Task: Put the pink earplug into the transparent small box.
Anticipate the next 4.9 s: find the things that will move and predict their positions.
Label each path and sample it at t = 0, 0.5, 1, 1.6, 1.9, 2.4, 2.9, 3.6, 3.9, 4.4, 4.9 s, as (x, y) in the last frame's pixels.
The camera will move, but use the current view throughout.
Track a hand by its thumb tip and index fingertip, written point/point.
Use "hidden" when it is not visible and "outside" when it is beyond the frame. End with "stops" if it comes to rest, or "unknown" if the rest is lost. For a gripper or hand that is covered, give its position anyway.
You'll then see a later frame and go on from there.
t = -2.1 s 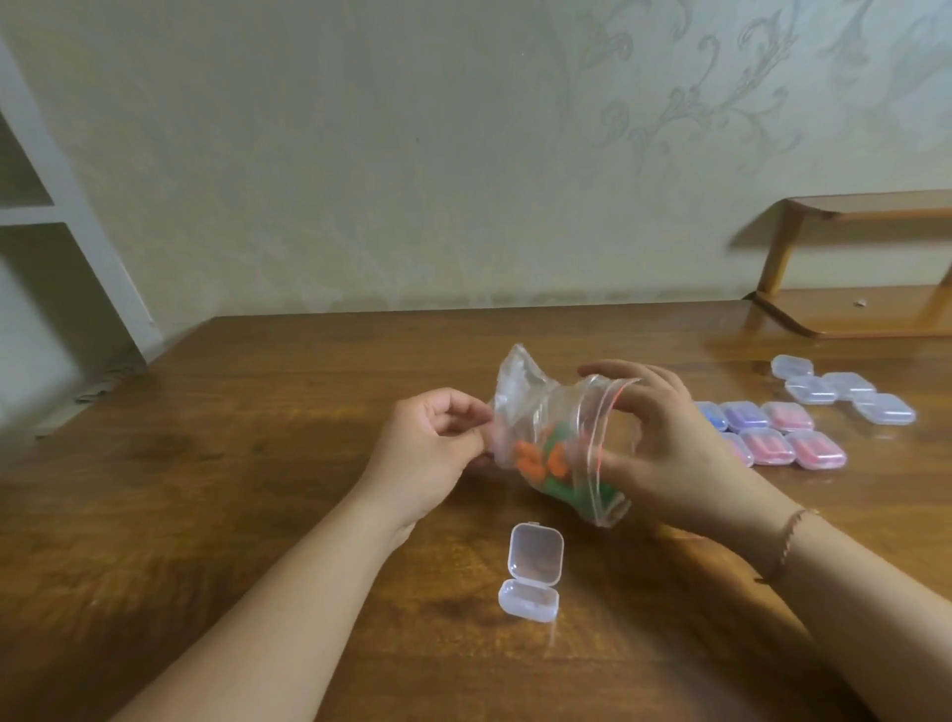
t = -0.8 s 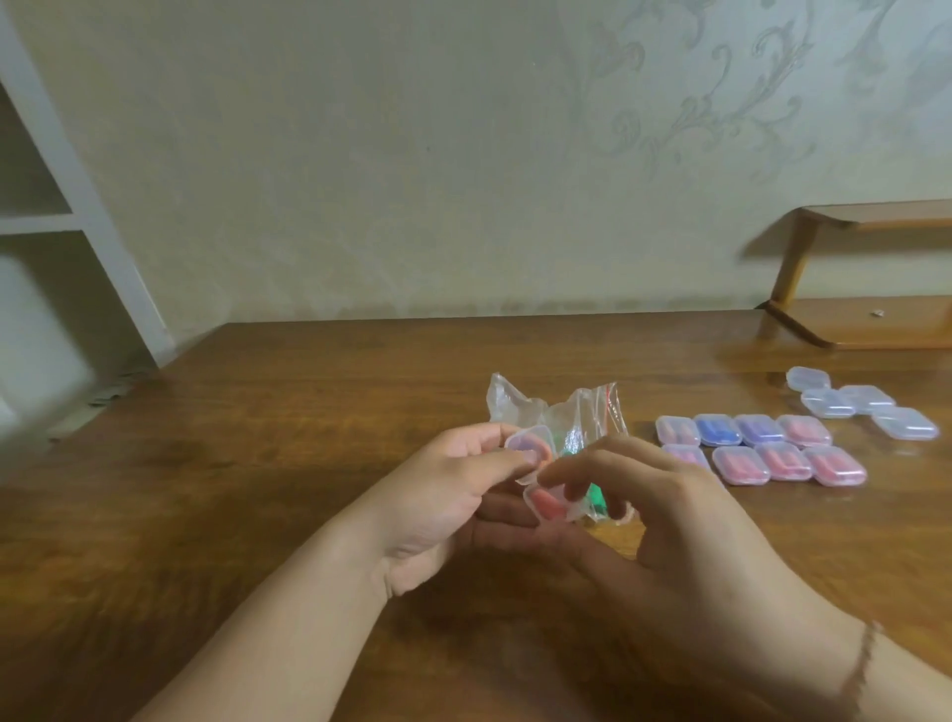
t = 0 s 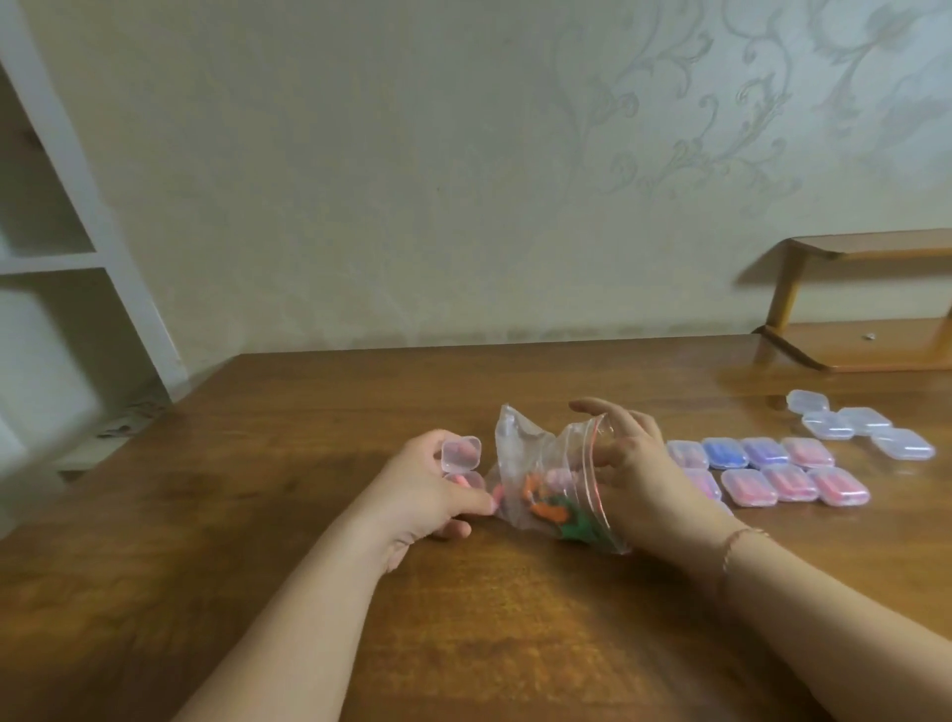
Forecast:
clear zip bag of earplugs: (556, 479) (574, 502) (574, 499) (569, 500) (571, 496) (584, 464) (619, 467) stops
small transparent hinged box: (463, 467) (467, 469) (489, 479) (487, 480) (487, 473) (462, 462) (523, 478) (529, 487) (528, 484) (564, 500) (617, 449)
pink foam earplug: (461, 482) (466, 477) (484, 488) (486, 486) (494, 486) (511, 485) (531, 484) (532, 508) (528, 503) (568, 479) (614, 452)
pink foam earplug: hidden hidden hidden hidden hidden hidden (692, 423) (541, 483) (546, 488) (589, 469) (629, 450)
left hand: (502, 502)/(485, 449) (499, 507)/(503, 489) (530, 507)/(531, 484) (530, 497)/(532, 482) (530, 484)/(534, 474) (497, 453)/(493, 436) (540, 435)/(567, 435) (503, 411)/(573, 442) (508, 416)/(573, 435) (585, 505)/(536, 381) (621, 490)/(608, 421)
right hand: (564, 482)/(557, 476) (569, 470)/(559, 477) (556, 511)/(554, 470) (541, 511)/(535, 472) (548, 498)/(553, 458) (624, 437)/(617, 429) (681, 432)/(699, 425) (536, 499)/(546, 494) (556, 488)/(551, 488) (571, 452)/(560, 467) (611, 434)/(597, 394)

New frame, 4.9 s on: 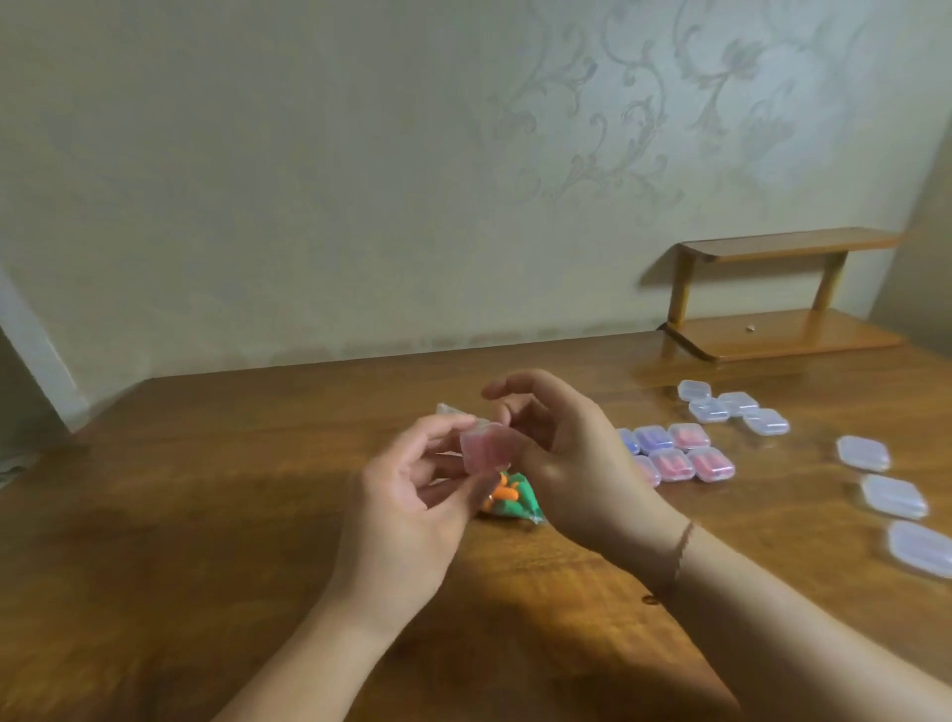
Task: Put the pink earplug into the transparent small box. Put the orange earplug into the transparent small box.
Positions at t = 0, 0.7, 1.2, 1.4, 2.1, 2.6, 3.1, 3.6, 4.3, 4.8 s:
clear zip bag of earplugs: (509, 491) (509, 491) (509, 491) (509, 491) (509, 491) (509, 491) (509, 491) (509, 491) (486, 475) (493, 477)
small transparent hinged box: (485, 448) (639, 505) stops
small transparent hinged box: (922, 549) (922, 549) (922, 549) (922, 549) (827, 487) (486, 427) (504, 447) (386, 439) (411, 444) (419, 446)
pink foam earplug: (479, 451) (634, 506) stops
pink foam earplug: (492, 448) (646, 505) stops
left hand: (503, 485)/(488, 422) (612, 534)/(600, 453) (619, 512)/(607, 507) (670, 506)/(664, 492) (819, 447)/(853, 483) (484, 412)/(504, 407) (494, 441)/(519, 439) (395, 422)/(411, 410) (407, 412)/(441, 418) (413, 413)/(452, 418)
right hand: (497, 433)/(481, 397) (643, 487)/(637, 477) (635, 474)/(640, 469) (707, 422)/(710, 425) (843, 523)/(851, 479) (513, 427)/(505, 403) (521, 439)/(527, 436) (567, 455)/(567, 450) (503, 529)/(498, 497) (503, 496)/(501, 485)

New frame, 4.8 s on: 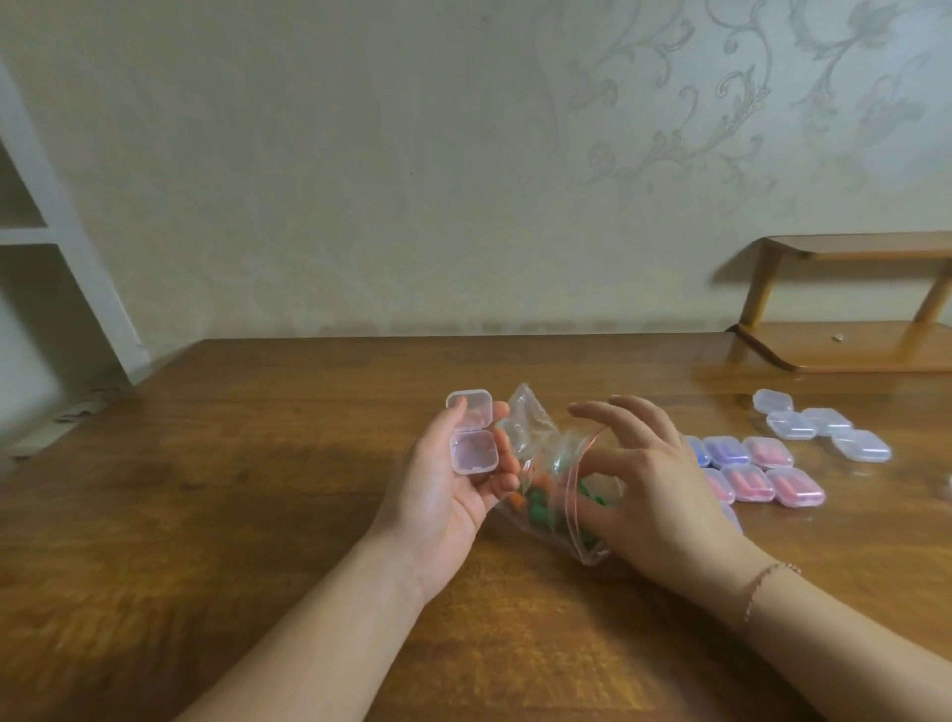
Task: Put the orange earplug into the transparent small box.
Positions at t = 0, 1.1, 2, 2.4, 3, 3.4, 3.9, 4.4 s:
clear zip bag of earplugs: (550, 476) (530, 445) (557, 474) (560, 472) (563, 471) (578, 486) stops
small transparent hinged box: (472, 435) (555, 475) (478, 438) (503, 445) (508, 451) (510, 457) (549, 479) (540, 472)
orange foam earplug: hidden hidden (476, 456) (500, 463) (503, 468) (504, 474) (547, 494) (536, 487)
orange foam earplug: hidden hidden hidden hidden hidden (658, 423) (573, 478) (554, 480)
left hand: (469, 398)/(509, 408) (552, 445)/(610, 451) (464, 400)/(508, 410) (490, 408)/(528, 418) (495, 411)/(536, 421) (500, 415)/(547, 429) (540, 435)/(585, 445) (534, 425)/(578, 446)
right hand: (559, 498)/(556, 485) (553, 498)/(555, 496) (561, 486)/(563, 468) (555, 487)/(571, 480) (567, 484)/(562, 463) (644, 438)/(654, 422) (560, 491)/(553, 472) (592, 469)/(590, 466)

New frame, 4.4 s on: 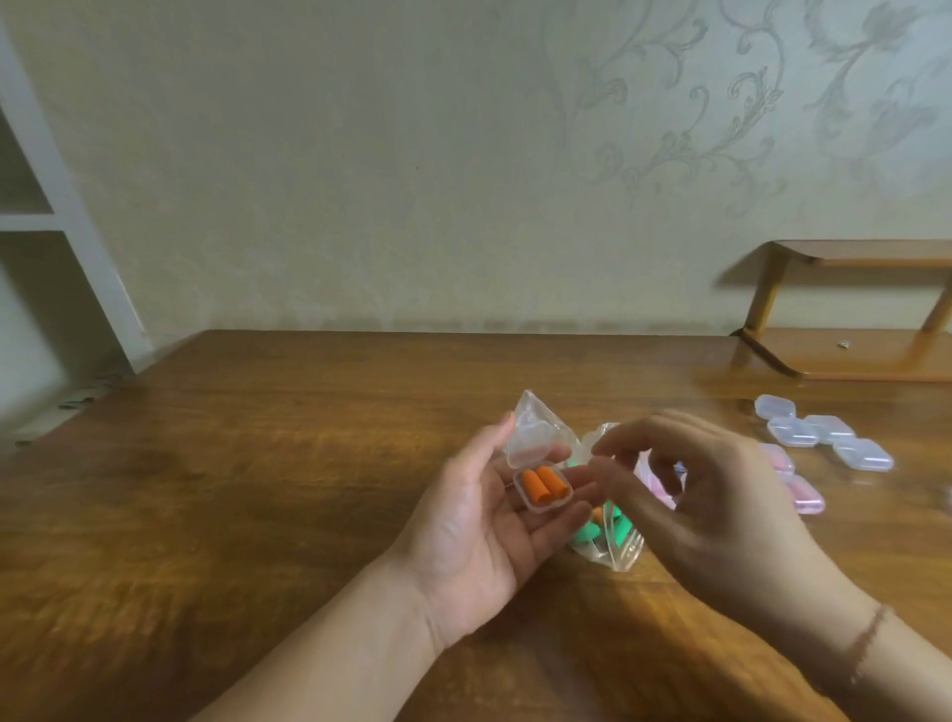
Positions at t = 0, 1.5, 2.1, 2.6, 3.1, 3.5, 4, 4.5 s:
small transparent hinged box: (538, 472) (777, 536) stops
small transparent hinged box: hidden outside outside (793, 429) (546, 445) (544, 458) (547, 499) (492, 492)
orange foam earplug: (534, 487) (769, 535) stops
orange foam earplug: (552, 481) (784, 536) stops
left hand: (533, 425)/(577, 447) (828, 555)/(804, 508) outside (782, 432)/(739, 384) (545, 453)/(533, 405) (554, 465)/(541, 405) (577, 500)/(588, 443) (521, 454)/(531, 485)
right hand: (590, 471)/(589, 468) outside outside (812, 435)/(800, 424) (570, 452)/(572, 445) (564, 462)/(569, 457) (568, 468)/(554, 457) (589, 508)/(585, 496)

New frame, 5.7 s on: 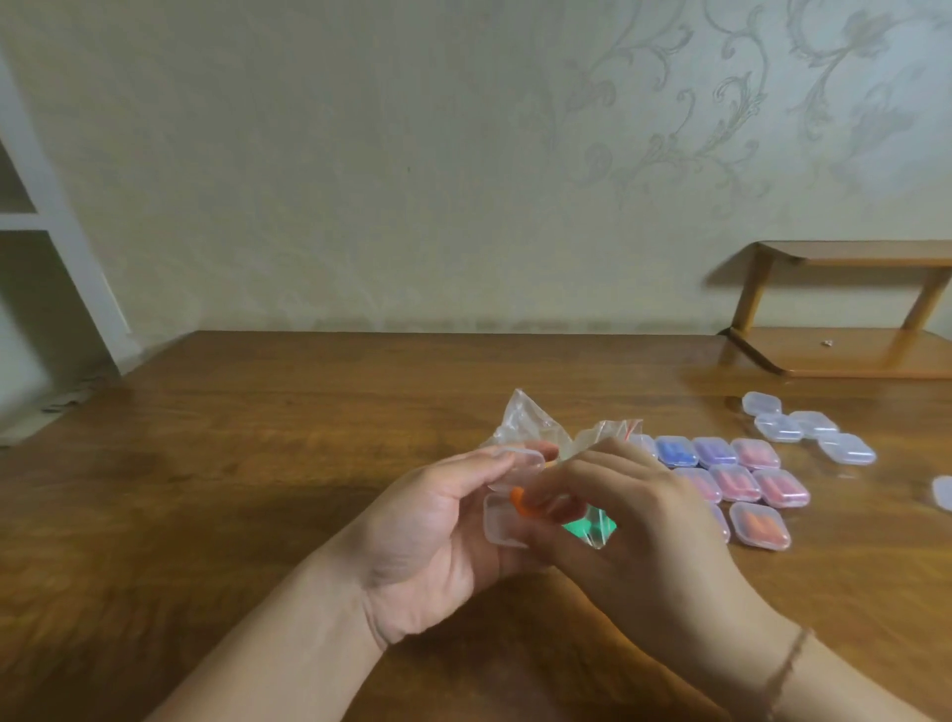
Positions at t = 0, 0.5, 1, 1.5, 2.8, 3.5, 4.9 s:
small transparent hinged box: (513, 502) (520, 491) (460, 464) (455, 458) (478, 455) (490, 448) (566, 430)
orange foam earplug: (522, 500) (492, 490) (464, 481) (445, 477) (484, 468) (480, 468) (564, 435)
orange foam earplug: hidden hidden hidden hidden (603, 396) (515, 436) (579, 431)
left hand: (523, 456)/(567, 455) (523, 447)/(566, 451) (466, 416)/(495, 399) (448, 409)/(481, 396) (472, 409)/(509, 397) (474, 400)/(513, 382) (593, 472)/(582, 408)
right hand: (510, 523)/(519, 499) (501, 530)/(496, 509) (656, 431)/(649, 448) (573, 457)/(553, 453) (620, 406)/(608, 388) (506, 459)/(519, 444) (571, 419)/(608, 415)

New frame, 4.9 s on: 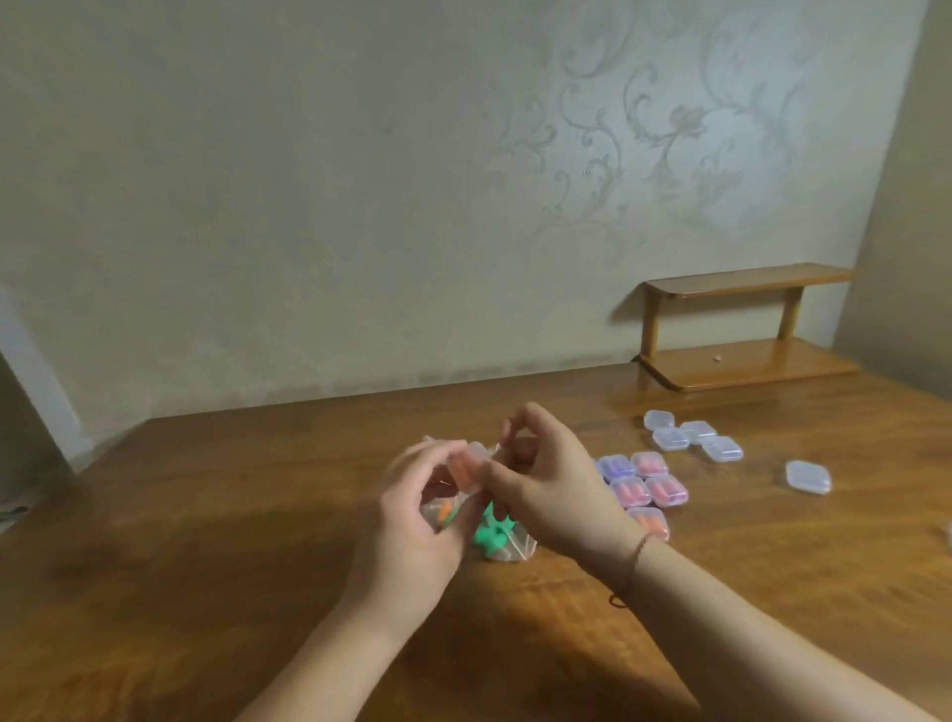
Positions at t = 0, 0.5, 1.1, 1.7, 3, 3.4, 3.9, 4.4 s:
small transparent hinged box: (467, 467) (702, 500) (687, 520) stops
small transparent hinged box: hidden outside outside outside (403, 505) (405, 514) (429, 531) (351, 487)
orange foam earplug: (461, 472) (696, 499) hidden hidden (602, 515) (602, 515) (602, 515) hidden
orange foam earplug: (472, 467) (708, 499) hidden hidden (610, 513) (610, 513) (610, 513) hidden
left hand: (487, 499)/(473, 448) (721, 503)/(721, 475) (901, 549)/(871, 493) (893, 445)/(933, 469) (390, 508)/(445, 495) (403, 534)/(430, 495) (452, 565)/(452, 528) (365, 476)/(389, 462)
right hand: (467, 458)/(496, 451) (807, 454)/(821, 464) outside outside (424, 526)/(424, 482) (430, 523)/(441, 521) (436, 514)/(444, 514) (515, 489)/(510, 480)

